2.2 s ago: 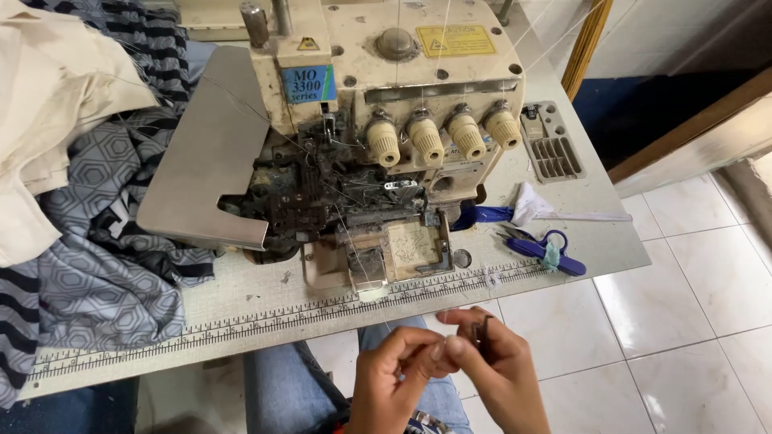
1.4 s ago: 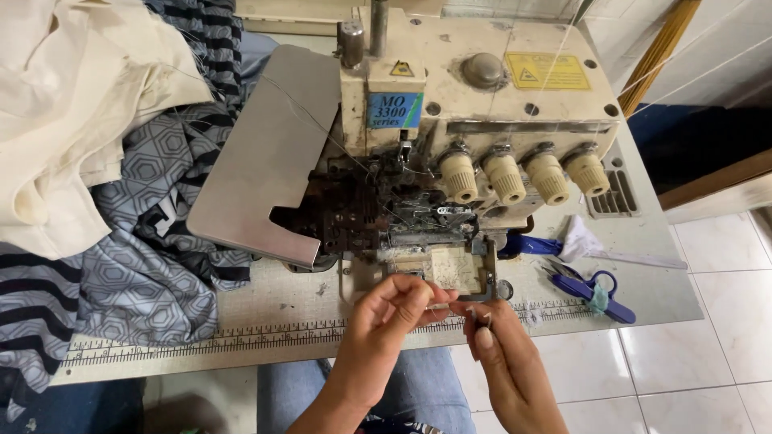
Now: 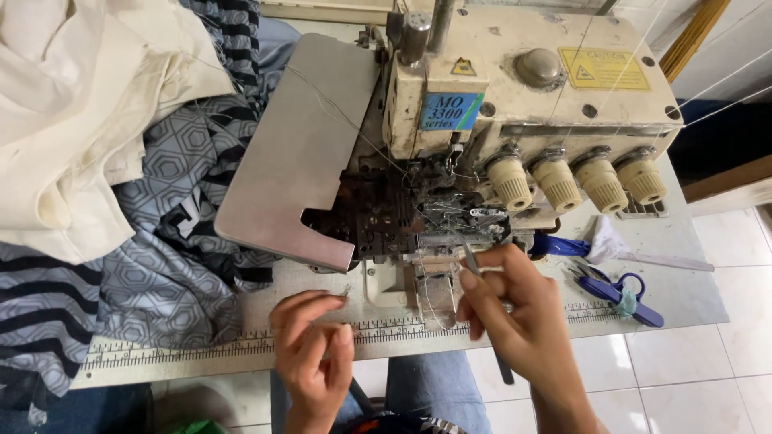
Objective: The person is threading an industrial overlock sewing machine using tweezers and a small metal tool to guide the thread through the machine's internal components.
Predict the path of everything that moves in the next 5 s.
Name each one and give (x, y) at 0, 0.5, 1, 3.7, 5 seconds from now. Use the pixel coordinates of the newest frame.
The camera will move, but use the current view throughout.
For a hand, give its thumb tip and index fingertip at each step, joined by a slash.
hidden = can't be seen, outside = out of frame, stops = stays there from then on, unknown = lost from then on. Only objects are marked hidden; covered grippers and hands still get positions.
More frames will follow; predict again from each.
curved metal tweezers: (485, 301) (458, 273) (456, 272) hidden (492, 334)
white sewing thread: (439, 295) (422, 272) (418, 267) (491, 287) (431, 294)
left hand: (345, 329)/(346, 338) (324, 305)/(331, 294) (322, 302)/(335, 296) (482, 301)/(503, 310) (423, 387)/(419, 367)
right hand: (464, 281)/(466, 284) (436, 250)/(445, 253) (434, 249)/(441, 252) unknown

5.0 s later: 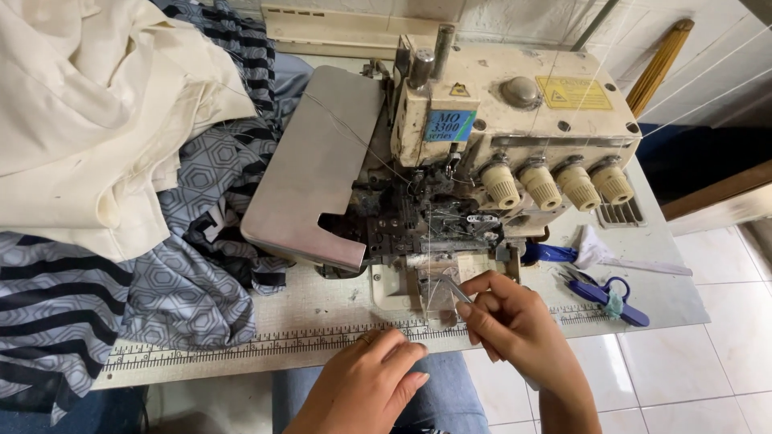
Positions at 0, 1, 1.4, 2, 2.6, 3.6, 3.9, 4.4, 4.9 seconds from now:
curved metal tweezers: (485, 323) (485, 331) (483, 269) (444, 228) (390, 340) (336, 185) (336, 192) outside (450, 329)
white sewing thread: (429, 283) (429, 293) (430, 283) (419, 279) (410, 275) (410, 198) (400, 190) (308, 145) (371, 180)
left hand: (424, 376)/(420, 359) (425, 376)/(419, 362) (414, 363)/(414, 328) (387, 326)/(395, 303) (351, 310)/(402, 309) (372, 194)/(373, 180) (354, 186)/(369, 200) (86, 35)/(88, 37) (388, 278)/(392, 282)
right hand: (462, 307)/(459, 301) (461, 314)/(457, 315) (468, 261)/(465, 264) (435, 222)/(435, 223) (398, 362)/(410, 349) (498, 318)/(498, 312) (494, 315)/(495, 308) (502, 319)/(499, 313) (514, 326)/(476, 323)

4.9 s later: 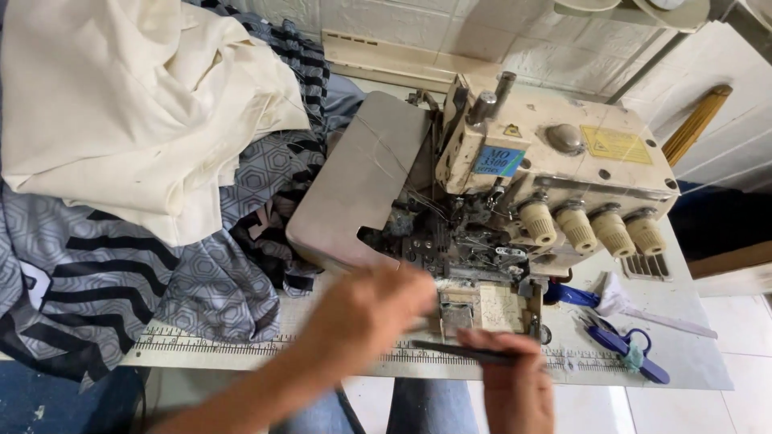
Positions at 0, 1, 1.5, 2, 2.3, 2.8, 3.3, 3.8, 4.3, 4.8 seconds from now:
curved metal tweezers: (470, 352) (578, 410) (579, 413) (536, 349) (510, 310) (497, 256) (496, 253) (494, 249) (491, 248) (496, 255)
white sewing thread: (420, 199) (425, 197) (419, 180) (422, 189) (429, 206) (427, 214) stops
left hand: (423, 292)/(427, 296) (396, 167)/(398, 173) (381, 122)/(380, 126) (358, 111)/(357, 118) (398, 188)/(409, 174) (410, 199)/(403, 201) (413, 214)/(414, 206) (416, 199)/(406, 199) stops
right hand: (535, 357)/(498, 349) (620, 392)/(587, 384) (616, 390)/(584, 384) (528, 343)/(508, 314) (504, 320)/(498, 292) (493, 271)/(496, 254) (494, 265)/(495, 256) (492, 261)/(488, 258) (490, 260)/(487, 256) (494, 265)/(495, 258)

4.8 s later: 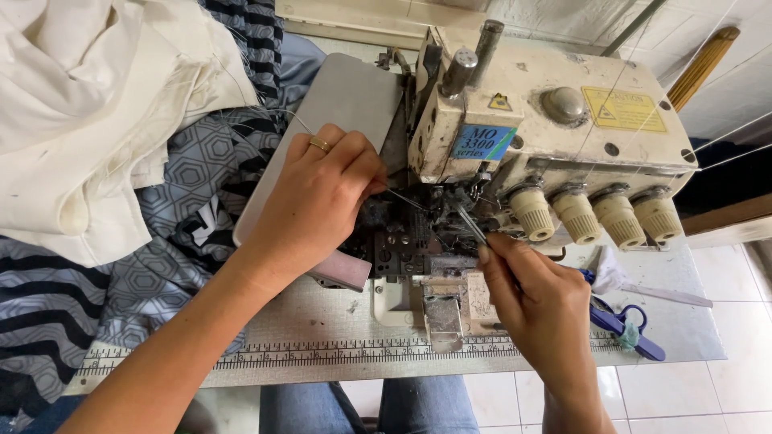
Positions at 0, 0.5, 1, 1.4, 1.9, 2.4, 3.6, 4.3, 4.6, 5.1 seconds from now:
curved metal tweezers: (485, 244) (508, 272) (496, 244) (490, 243) (490, 244) (488, 244) (491, 242) stops
left hand: (382, 179)/(373, 182) (372, 170)/(370, 178) (364, 164)/(364, 171) (371, 167)/(365, 170) (375, 173)/(371, 177) (379, 178)/(373, 180) (364, 168)/(366, 173) (363, 167)/(363, 172) (359, 173)/(359, 173) (349, 178)/(356, 170)
right hand: (483, 256)/(484, 247) (502, 282)/(502, 262) (491, 260)/(488, 250) (487, 258)/(487, 248) (487, 257)/(487, 252) (486, 258)/(486, 253) (489, 258)/(487, 247) (491, 253)/(488, 241) (490, 256)/(490, 247) (493, 257)/(493, 246)

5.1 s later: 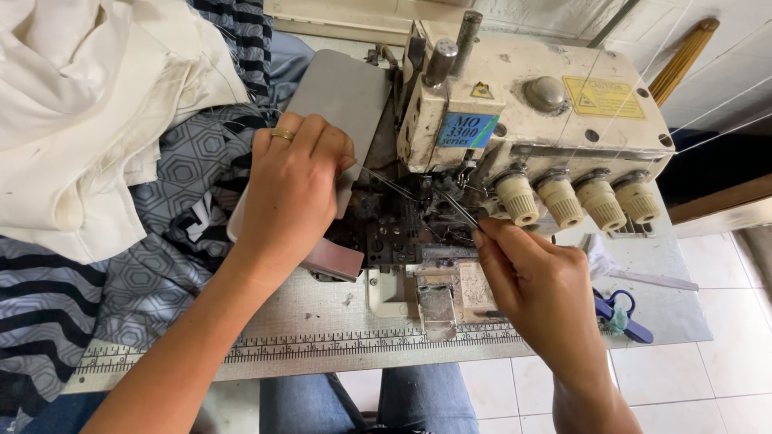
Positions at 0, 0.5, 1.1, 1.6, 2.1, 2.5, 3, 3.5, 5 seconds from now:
curved metal tweezers: (478, 225) (476, 229) (476, 227) (475, 220) (473, 221) (493, 248) (496, 263) (457, 251) (439, 235)
left hand: (336, 170)/(342, 161) (339, 166)/(344, 164) (341, 165)/(342, 163) (337, 168)/(340, 160) (335, 159)/(334, 157) (298, 137)/(318, 140) (375, 187)/(373, 171) (368, 166)/(368, 170) (384, 166)/(368, 166)
right hand: (477, 243)/(477, 232) (476, 243)/(475, 237) (477, 241)/(477, 239) (478, 238)/(478, 228) (478, 232)/(481, 239) (493, 261)/(492, 248) (485, 276)/(489, 268) (452, 263)/(457, 264) (429, 249)/(439, 253)

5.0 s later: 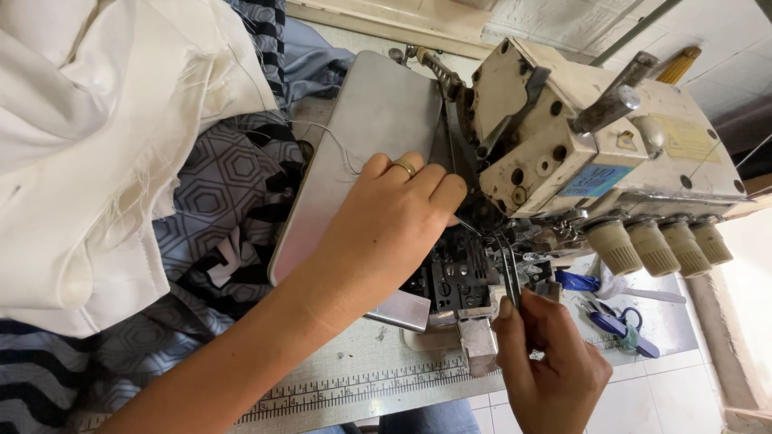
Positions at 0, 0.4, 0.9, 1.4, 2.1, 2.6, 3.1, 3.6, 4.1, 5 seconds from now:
curved metal tweezers: (514, 289) (508, 288) (511, 284) (513, 289) (513, 284) (505, 284) (519, 287) (519, 281) (550, 295) (446, 235)
white sewing thread: (468, 225) (466, 225) (464, 226) (460, 221) (462, 221) (458, 221) (458, 221) (457, 222) (459, 222) (380, 189)
left hand: (450, 210)/(438, 211) (437, 198)/(436, 214) (418, 191)/(434, 212) (407, 183)/(430, 203) (408, 184)/(430, 204) (406, 184)/(425, 204) (411, 190)/(429, 207) (410, 187)/(430, 205) (426, 197)/(434, 203) (455, 250)/(450, 228)
right hand: (504, 306)/(513, 310) (503, 303)/(505, 306) (505, 299)/(507, 302) (507, 302)/(508, 305) (509, 298)/(508, 301) (501, 295)/(503, 300) (510, 302)/(514, 303) (509, 295)/(517, 297) (534, 319)/(548, 295) (522, 377)/(522, 358)

